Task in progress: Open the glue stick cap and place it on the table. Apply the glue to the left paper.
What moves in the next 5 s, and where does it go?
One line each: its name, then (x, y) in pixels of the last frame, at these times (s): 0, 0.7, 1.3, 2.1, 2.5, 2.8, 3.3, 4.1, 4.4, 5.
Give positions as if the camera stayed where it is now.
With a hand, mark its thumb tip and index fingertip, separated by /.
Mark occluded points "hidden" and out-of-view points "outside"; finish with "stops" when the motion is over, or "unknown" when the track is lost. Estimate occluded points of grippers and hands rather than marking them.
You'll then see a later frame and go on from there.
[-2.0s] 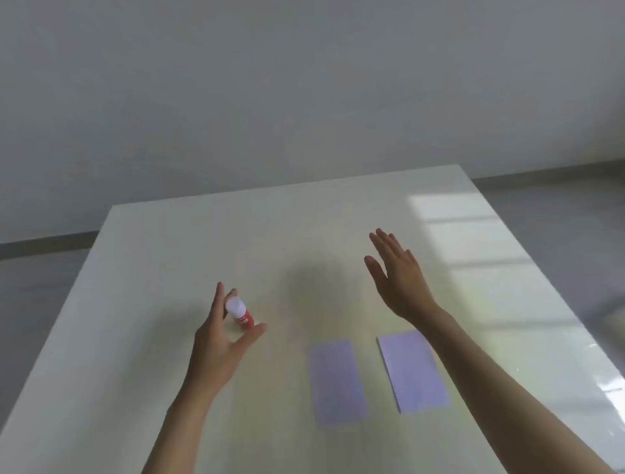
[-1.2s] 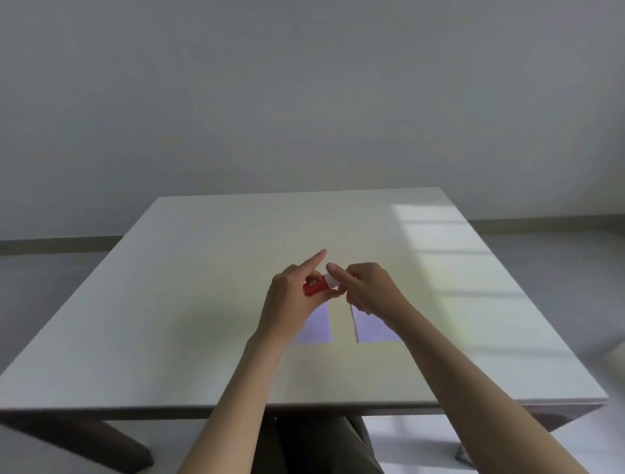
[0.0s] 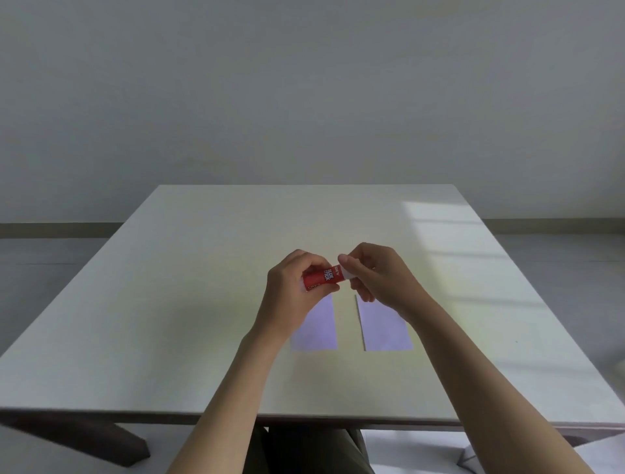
red glue stick: (323, 278) (304, 270) (308, 262) (313, 264) (315, 262) (354, 242) (315, 274) (324, 279) (343, 277) (302, 286)
white glue stick cap: (348, 272) (409, 267) stops
left hand: (335, 288)/(327, 270) (301, 264)/(304, 258) (307, 254)/(312, 247) (311, 255)/(315, 245) (315, 254)/(320, 247) (300, 323)/(297, 284) (303, 337)/(295, 289) stops
right hand: (338, 256)/(343, 269) (405, 273)/(404, 259) (312, 288)/(319, 282) (329, 274)/(311, 299) (327, 275)/(315, 271) (365, 237)/(359, 240) (312, 255)/(319, 265) (320, 273)/(326, 270) (339, 265)/(346, 263) (298, 282)/(306, 278)

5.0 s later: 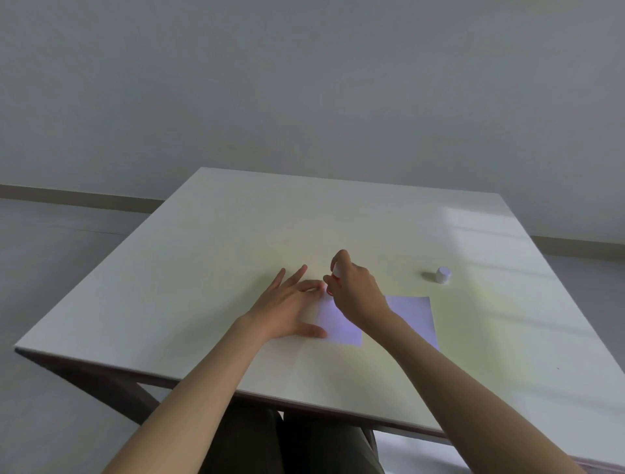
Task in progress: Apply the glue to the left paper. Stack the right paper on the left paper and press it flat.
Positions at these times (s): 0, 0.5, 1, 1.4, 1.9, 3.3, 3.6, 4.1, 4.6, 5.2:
red glue stick: (333, 280) (331, 308) (371, 302) (333, 293) (372, 283) (374, 320) (385, 300) (330, 269) (292, 249) (289, 250)
light purple paper sheet: (411, 324) (411, 324) (411, 324) (411, 324) (411, 324) (411, 324) (411, 324) (411, 324) (413, 324) (379, 291)
left hand: (328, 330)/(324, 284) (329, 332)/(328, 288) (327, 332)/(322, 288) (328, 331)/(326, 292) (328, 332)/(324, 286) (326, 335)/(324, 284) (334, 316)/(331, 273) (331, 271)/(331, 274) (297, 231)/(294, 262) (289, 252)/(269, 233)
right hand: (329, 275)/(338, 272) (321, 305)/(334, 303) (367, 292)/(376, 292) (324, 284)/(333, 281) (370, 271)/(376, 268) (371, 314)/(380, 314) (400, 294)/(392, 299) (407, 298)/(424, 280) (428, 303)/(429, 301) (406, 264)/(400, 264)

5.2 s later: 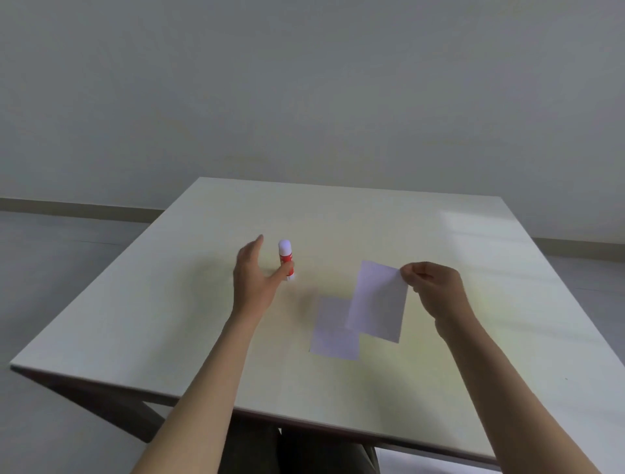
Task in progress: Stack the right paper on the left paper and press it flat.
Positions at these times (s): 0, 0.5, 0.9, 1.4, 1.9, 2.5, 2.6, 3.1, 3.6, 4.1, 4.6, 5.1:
light purple paper sheet: (378, 301) (338, 315) (337, 321) stops
left hand: (286, 262)/(266, 243) (317, 309)/(316, 303) (317, 315)/(314, 310) (317, 320)/(315, 313) (323, 327)/(326, 295) (320, 338)/(329, 299) (319, 342)/(329, 298) (321, 347)/(329, 298) (322, 347)/(329, 294) (327, 338)/(328, 294) stops
right hand: (405, 272)/(399, 273) (360, 289)/(354, 289) (362, 296)/(354, 296) (363, 301)/(356, 299) (359, 303)/(359, 303) (356, 377)/(344, 366) (355, 389)/(346, 378) (354, 320)/(352, 301) (356, 374)/(354, 359) (355, 364)/(357, 376) (347, 346)/(347, 344) (350, 368)/(347, 369)

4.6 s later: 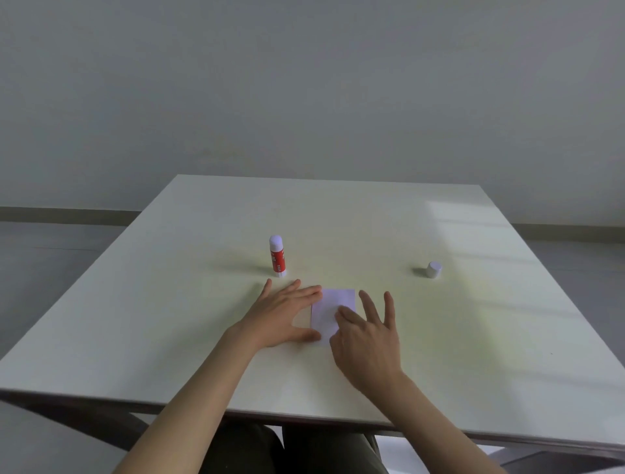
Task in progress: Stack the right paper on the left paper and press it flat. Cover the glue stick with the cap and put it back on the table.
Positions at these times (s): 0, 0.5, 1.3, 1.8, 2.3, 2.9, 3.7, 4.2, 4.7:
red glue stick: (277, 256) (277, 256) (277, 256) (277, 256) (277, 256) (277, 256) (319, 258) (329, 267) (328, 269)
white glue stick cap: (434, 269) (434, 269) (434, 269) (434, 269) (434, 269) (402, 261) (351, 250) (349, 261) (349, 263)
left hand: (322, 332)/(322, 288) (323, 336)/(320, 286) (324, 340)/(321, 286) (321, 341)/(320, 287) (321, 340)/(318, 284) (287, 267)/(262, 245) (325, 265)/(322, 240) (336, 274)/(334, 254) (337, 275)/(334, 256)
right hand: (344, 338)/(344, 337) (350, 361)/(346, 362) (333, 368)/(323, 360) (354, 313)/(346, 296) (354, 314)/(346, 286) (428, 278)/(428, 260) (354, 259)/(354, 244) (351, 243)/(367, 269) (343, 261)/(352, 263)

